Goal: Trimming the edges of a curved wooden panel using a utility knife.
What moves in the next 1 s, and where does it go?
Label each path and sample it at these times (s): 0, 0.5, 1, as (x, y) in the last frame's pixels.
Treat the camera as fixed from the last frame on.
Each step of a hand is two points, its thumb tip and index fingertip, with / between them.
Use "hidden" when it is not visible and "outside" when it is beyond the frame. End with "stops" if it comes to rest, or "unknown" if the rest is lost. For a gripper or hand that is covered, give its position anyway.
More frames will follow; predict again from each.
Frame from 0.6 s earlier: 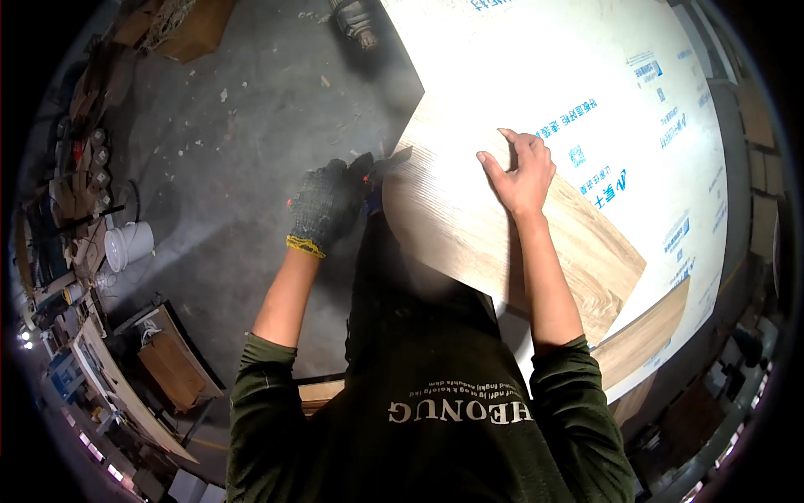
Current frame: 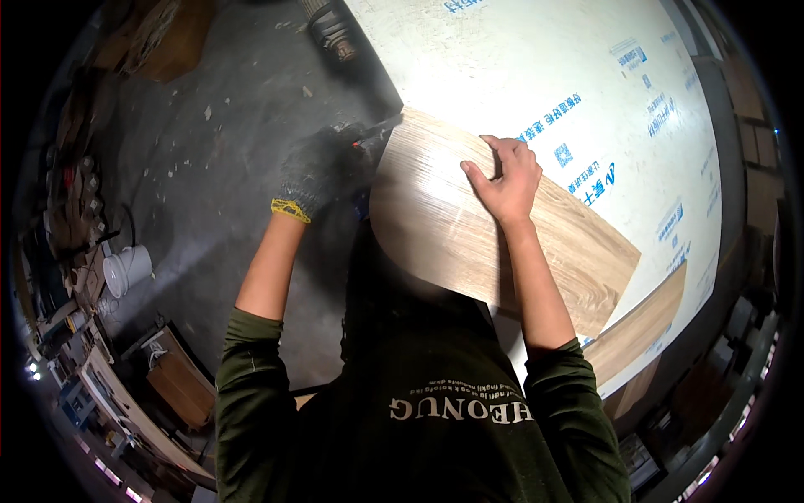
utility knife: (376, 132) (386, 134) (376, 97)
left hand: (360, 154)/(360, 127) (362, 148)/(365, 127) (363, 121)/(361, 114)

